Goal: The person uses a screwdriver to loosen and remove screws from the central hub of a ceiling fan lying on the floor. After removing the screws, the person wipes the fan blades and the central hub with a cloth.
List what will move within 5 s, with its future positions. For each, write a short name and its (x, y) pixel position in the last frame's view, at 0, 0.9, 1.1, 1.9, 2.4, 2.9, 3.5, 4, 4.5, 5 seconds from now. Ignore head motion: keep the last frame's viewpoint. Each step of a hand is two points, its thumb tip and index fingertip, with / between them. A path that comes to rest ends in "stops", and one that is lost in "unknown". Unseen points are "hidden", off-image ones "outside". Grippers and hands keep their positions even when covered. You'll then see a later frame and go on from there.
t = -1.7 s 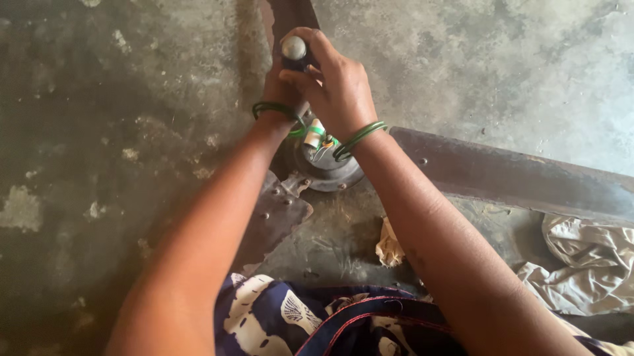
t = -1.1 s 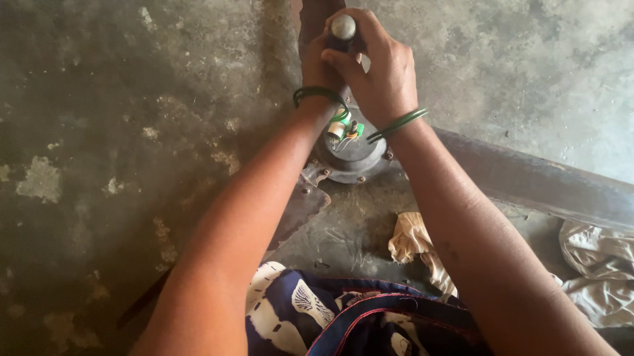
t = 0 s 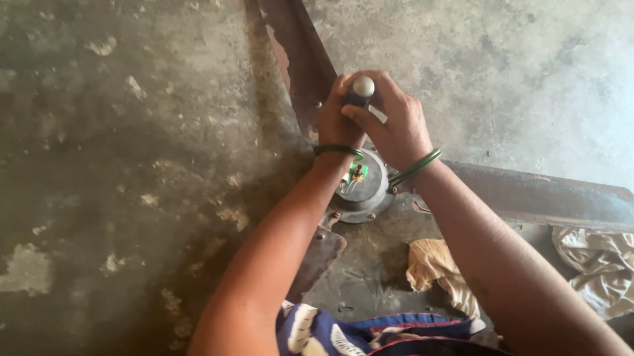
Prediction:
blue-handled screwdriver: (361, 94) (334, 80) (344, 90) (364, 76) (352, 86) (374, 87) (364, 86) (359, 82) (329, 62) (322, 55)
left hand: (368, 92)/(365, 84) (318, 74)/(326, 67) (314, 72)/(330, 67) (353, 76)/(356, 72) (331, 70)/(352, 65) (363, 97)/(357, 91) (355, 86)/(353, 70) (359, 87)/(354, 63) (347, 76)/(337, 49) (345, 69)/(329, 47)
right hand: (348, 111)/(354, 80) (357, 101)/(365, 63) (363, 108)/(369, 72) (345, 42)/(354, 38) (322, 71)/(333, 60) (340, 90)/(351, 63) (338, 57)/(346, 53) (324, 83)/(341, 60) (298, 68)/(310, 51) (297, 63)/(294, 51)

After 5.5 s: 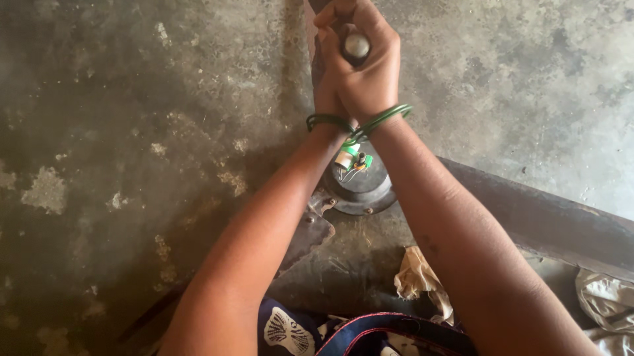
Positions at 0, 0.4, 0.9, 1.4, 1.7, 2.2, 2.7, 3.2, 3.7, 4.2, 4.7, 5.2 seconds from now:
blue-handled screwdriver: (356, 47) (360, 53) (364, 55) (361, 62) (365, 58) (354, 71) (353, 75) (354, 94) (360, 115) (348, 113) (347, 119) (326, 109)
left hand: (343, 47)/(346, 37) (360, 71)/(362, 56) (364, 80)/(361, 72) (365, 64)/(371, 50) (377, 69)/(367, 52) (352, 65)/(358, 58) (347, 75)/(344, 59) (327, 82)/(332, 84) (319, 87)/(323, 84) (346, 111)/(347, 94) (342, 108)/(351, 104) (344, 119)/(347, 102)
right hand: (330, 36)/(328, 22) (337, 31)/(339, 18) (342, 28)/(345, 16) (333, 42)/(341, 31) (325, 72)/(326, 49) (328, 43)/(328, 42) (335, 43)/(336, 39) (339, 76)/(342, 67) (352, 105)/(358, 94) (358, 115)/(361, 103) (361, 117)/(363, 103) (339, 102)/(341, 90)

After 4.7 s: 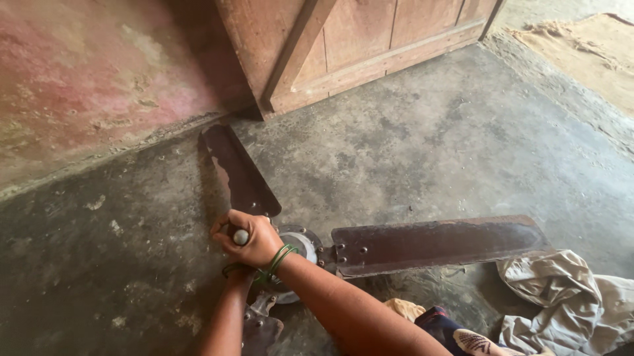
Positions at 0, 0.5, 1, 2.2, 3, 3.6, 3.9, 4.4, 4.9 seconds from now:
blue-handled screwdriver: (241, 237) (215, 238) (208, 212) (226, 223) (190, 234) (212, 219) (189, 211) (189, 204) (194, 203)
left hand: (251, 228)/(259, 222) (248, 237)/(247, 224) (220, 224)/(236, 220) (227, 206)/(237, 207) (225, 218)/(228, 219) (238, 205)/(227, 206) (210, 191)/(207, 200) (209, 185)/(205, 195) (213, 184)/(209, 193)
right hand: (218, 238)/(217, 229) (202, 234)/(202, 226) (194, 206)/(198, 200) (202, 214)/(206, 207) (172, 232)/(180, 221) (278, 226)/(288, 220) (284, 248)/(287, 235) (287, 255)/(287, 234) (287, 256)/(287, 235)

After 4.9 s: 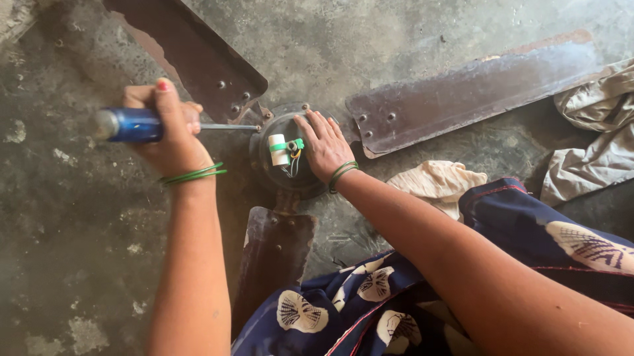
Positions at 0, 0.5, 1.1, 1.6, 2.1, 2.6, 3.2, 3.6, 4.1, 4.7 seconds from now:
blue-handled screwdriver: (149, 126) (147, 123) (164, 116) (126, 133) (141, 78) (182, 61) (161, 57) (151, 69) (159, 82) (169, 75)
left hand: (162, 82)/(164, 101) (153, 77)/(165, 102) (190, 78)/(188, 100) (140, 89)/(150, 105) (166, 32)/(166, 54) (219, 27)/(204, 40) (177, 19)/outside (151, 28)/(112, 31) (132, 23)/(145, 57) (151, 14)/(163, 48)

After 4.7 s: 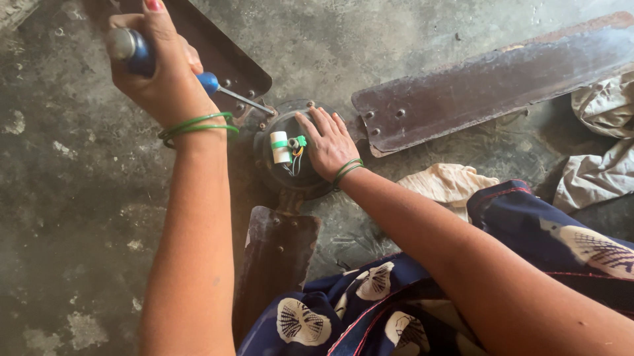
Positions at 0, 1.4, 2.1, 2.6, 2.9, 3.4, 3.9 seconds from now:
blue-handled screwdriver: (168, 66) (168, 78) (147, 112) (143, 108) (146, 118) (154, 111) (161, 119)
left hand: outside/(163, 37) (180, 26)/(177, 55) (136, 65)/(138, 89) (142, 65)/(144, 91) (145, 78)/(146, 98) (173, 76)/(175, 100) (185, 85)/(183, 102)
right hand: (311, 142)/(299, 113) (307, 143)/(296, 114) (305, 146)/(294, 115) (304, 147)/(293, 117) (295, 116)/(282, 98) (184, 125)/(178, 98) (191, 103)/(196, 90)

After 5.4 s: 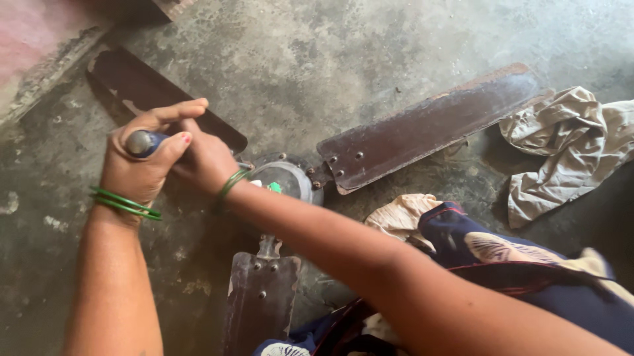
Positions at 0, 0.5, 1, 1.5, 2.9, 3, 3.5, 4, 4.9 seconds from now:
blue-handled screwdriver: (152, 145) (157, 146) (153, 137) (168, 120) (184, 107) (183, 107) (179, 108) (173, 110) (171, 114)
left hand: (184, 136)/(195, 110) (176, 129)/(178, 106) (174, 118)/(169, 102) (189, 112)/(189, 96) (202, 103)/(177, 96) (203, 103)/(175, 97) (201, 102)/(168, 102) (197, 99)/(164, 104) (195, 101)/(159, 105)
right hand: (164, 157)/(174, 114) (191, 164)/(178, 135) (186, 157)/(176, 127) (199, 148)/(190, 110) (190, 137)/(177, 97) (191, 138)/(178, 99) (195, 139)/(173, 86) (190, 141)/(163, 91) (192, 144)/(162, 91)

